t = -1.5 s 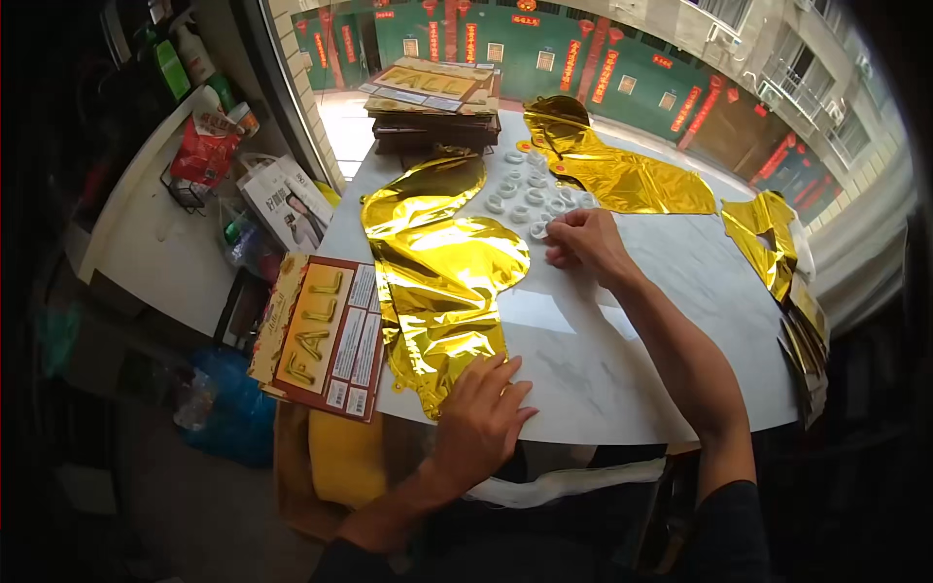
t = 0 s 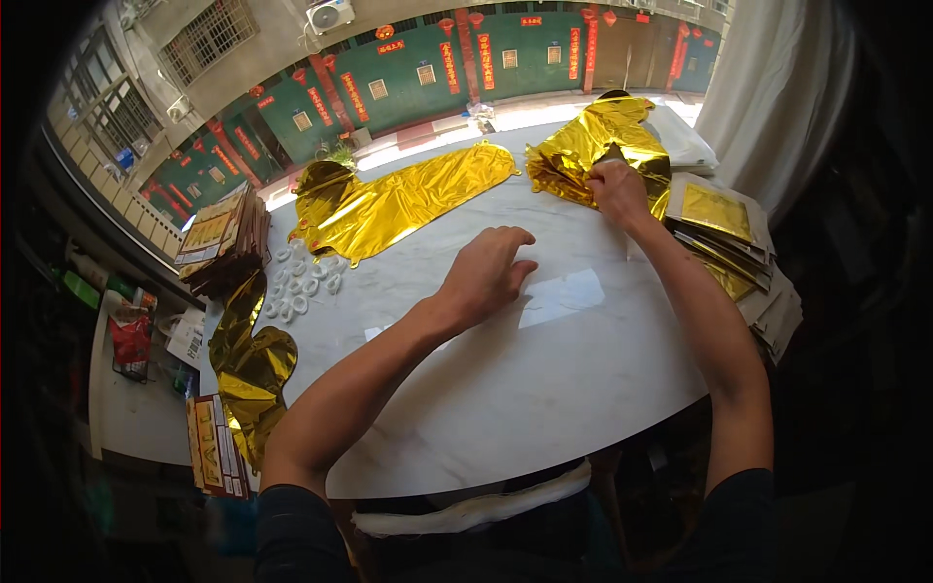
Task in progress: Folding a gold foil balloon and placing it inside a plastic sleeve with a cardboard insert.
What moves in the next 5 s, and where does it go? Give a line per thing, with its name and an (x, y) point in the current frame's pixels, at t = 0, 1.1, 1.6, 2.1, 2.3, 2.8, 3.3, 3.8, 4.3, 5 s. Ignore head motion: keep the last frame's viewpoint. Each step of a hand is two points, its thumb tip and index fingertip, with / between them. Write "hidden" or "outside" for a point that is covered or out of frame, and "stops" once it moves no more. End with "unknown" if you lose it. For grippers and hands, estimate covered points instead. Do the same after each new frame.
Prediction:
gold foil letter A balloon: (595, 150) (722, 108) (623, 82) (459, 326) (451, 342) (453, 368) (447, 398) (451, 377) stops
gold foil letter L balloon: (397, 201) (397, 201) (397, 201) (397, 201) (397, 201) (397, 201) (397, 201) (397, 201) (397, 201) (375, 209)
right hand: (587, 178)/(590, 179) (792, 100)/(787, 94) (589, 114)/(569, 104) (502, 414)/(484, 404) (509, 416)/(495, 408) (496, 462)/(493, 460) (502, 446)/(499, 413) (519, 420)/(504, 372) (495, 198)/(477, 186) (479, 185)/(479, 181)

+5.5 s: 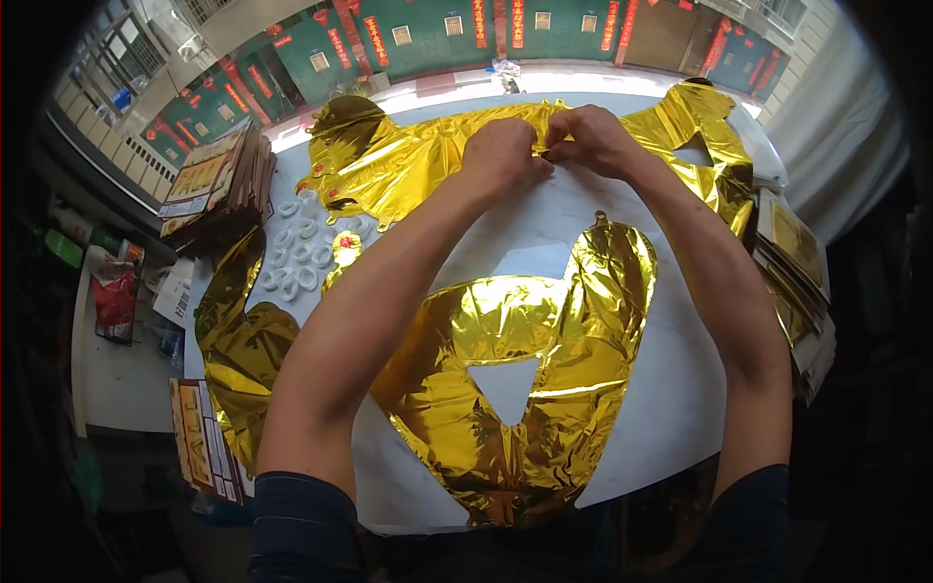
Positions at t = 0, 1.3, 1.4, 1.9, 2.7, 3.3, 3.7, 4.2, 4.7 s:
gold foil letter L balloon: (426, 157) (425, 157) (429, 157) (426, 158) (428, 157) (425, 160) (429, 160) (357, 88) (186, 37)
left hand: (538, 161)/(526, 142) (522, 138)/(513, 137) (523, 141)/(515, 138) (562, 156)/(541, 145) (532, 139)/(528, 147) (542, 143)/(530, 145) (546, 146)/(526, 144) (328, 27)/(325, 39) unknown
right hand: (554, 149)/(555, 143) (585, 133)/(569, 130) (584, 138)/(575, 141) (572, 128)/(574, 125) (594, 142)/(567, 129) (579, 165)/(553, 155) (579, 162)/(555, 159) (573, 162)/(556, 160) (575, 136)/(563, 125)

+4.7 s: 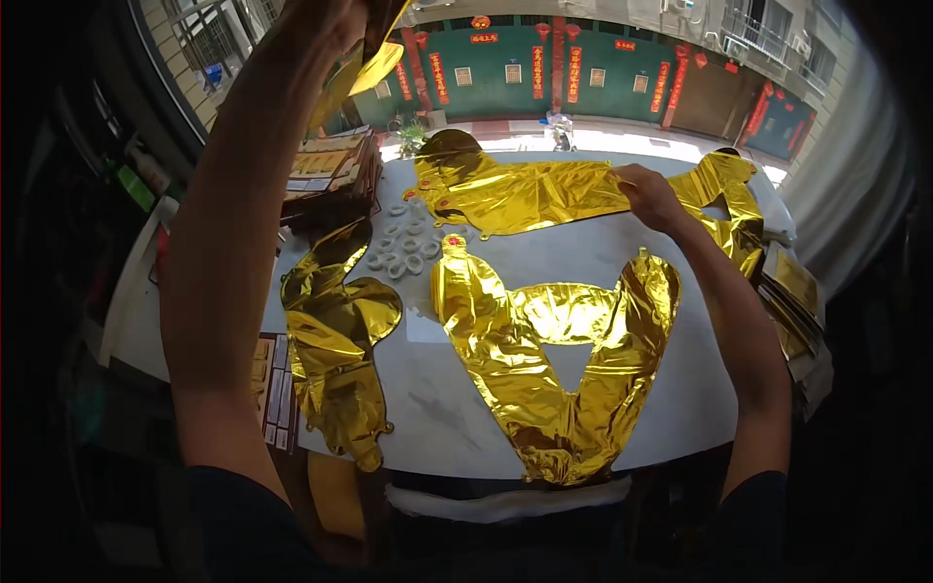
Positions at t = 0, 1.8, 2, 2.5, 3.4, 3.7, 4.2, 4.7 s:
gold foil letter L balloon: (364, 51) (551, 350) (551, 351) (553, 354) (551, 351) (547, 344) stops
left hand: outside (497, 366)/(494, 339) (498, 365)/(503, 329) (497, 370)/(509, 346) (494, 371)/(506, 338) (515, 383)/(531, 344) (507, 377)/(529, 345) (508, 376)/(523, 339)
right hand: (615, 184)/(606, 176) (590, 322)/(609, 290) (593, 325)/(609, 294) (590, 320)/(598, 287) unknown

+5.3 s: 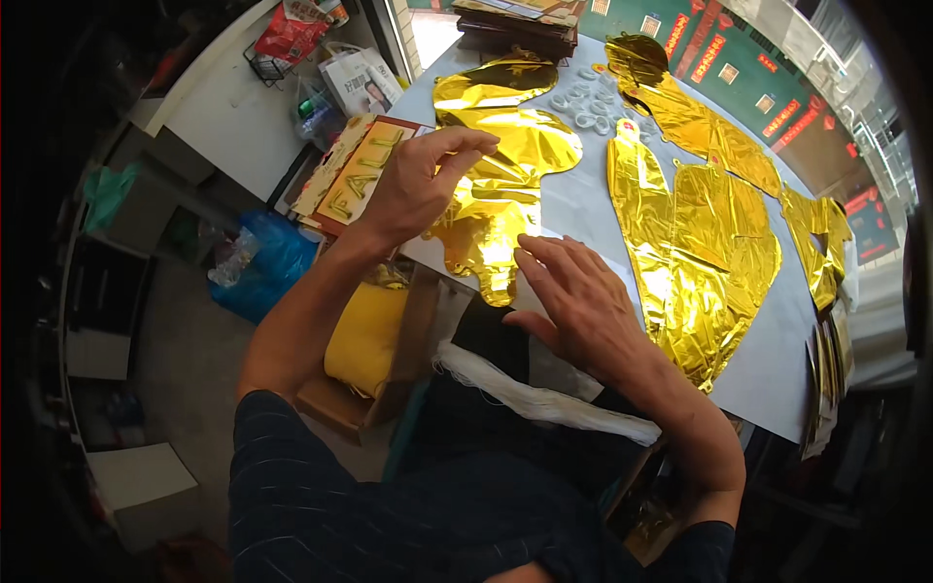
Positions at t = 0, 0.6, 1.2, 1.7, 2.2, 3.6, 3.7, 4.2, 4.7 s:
gold foil letter F balloon: (499, 168) (493, 167) (496, 167) (498, 166) (501, 154) (793, 159) (784, 195) (730, 257) (706, 266)
left hand: (472, 154)/(486, 144) (437, 209)/(459, 189) (462, 215)/(477, 203) (481, 203)/(481, 196) (479, 156)/(457, 133) (765, 83)/(743, 117) (767, 122)/(754, 134) (731, 162)/(724, 163) (700, 159)/(691, 158)
right hand: (515, 320)/(522, 253) (469, 284)/(471, 256) (500, 249)/(510, 250) (503, 230)/(513, 237) (520, 183)/(528, 194) (830, 213)/(828, 195) (807, 266)/(804, 254) (698, 362)/(709, 333) (667, 388)/(673, 364)

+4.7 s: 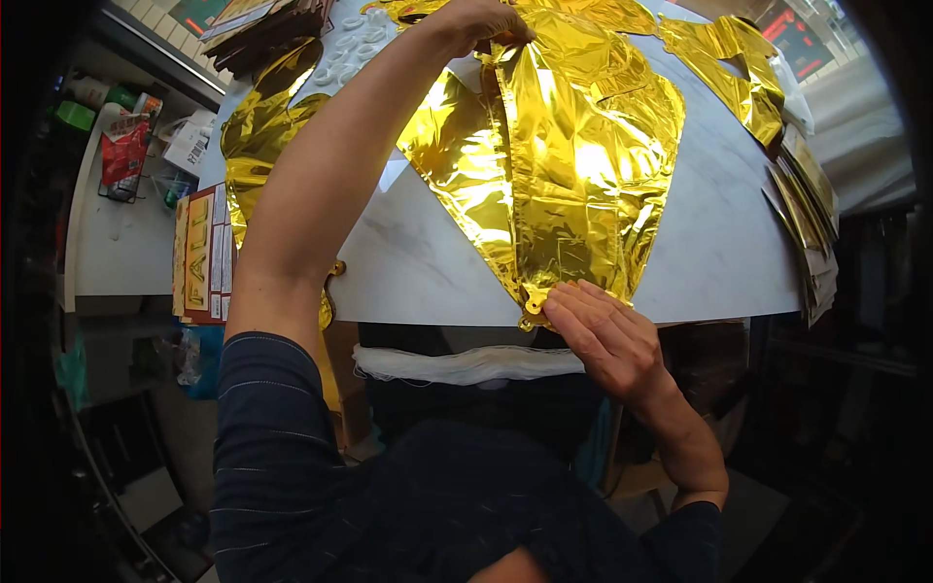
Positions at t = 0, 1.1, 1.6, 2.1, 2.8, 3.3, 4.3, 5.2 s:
gold foil letter A balloon: (474, 175) (474, 175) (474, 175) (474, 175) (474, 175) (475, 157) (545, 161) (546, 176)
gold foil letter F balloon: (571, 153) (566, 155) (570, 162) (566, 163) (589, 176) stops
left hand: (527, 33)/(515, 37) (513, 31)/(509, 14) (510, 39)/(508, 21) (507, 41)/(496, 14) (389, 117)/(359, 109) (407, 120)/(398, 142) (482, 180)/(499, 125) (516, 191)/(515, 115)
right hand: (567, 328)/(555, 302) (562, 333)/(550, 312) (554, 345)/(548, 322) (603, 315)/(608, 268) (564, 145)/(565, 119) (557, 152)/(561, 139) (563, 153)/(561, 137) (594, 128)/(583, 102)

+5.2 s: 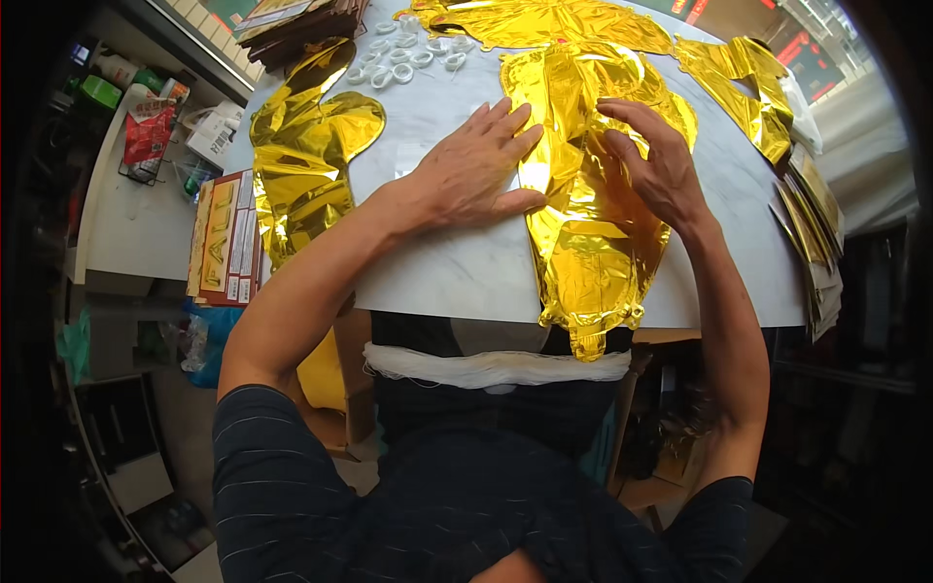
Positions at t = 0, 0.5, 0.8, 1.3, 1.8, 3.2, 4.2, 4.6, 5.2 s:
gold foil letter A balloon: (561, 182) (571, 178) (571, 178) (571, 178) (571, 178) (571, 178) (571, 178) (595, 173) (591, 173)
left hand: (531, 198)/(533, 126) (537, 195)/(533, 126) (551, 182)/(547, 113) (548, 179)/(557, 126) (550, 188)/(558, 126) (504, 404)/(542, 303) (562, 177)/(546, 113) unknown
right hand: (607, 139)/(597, 115) (566, 328)/(546, 296) (569, 332)/(545, 301) (580, 267)/(569, 237) (573, 325)/(539, 289) (581, 182)/(565, 153) (670, 102)/(688, 116) (644, 88)/(663, 109) (597, 66)/(612, 68)

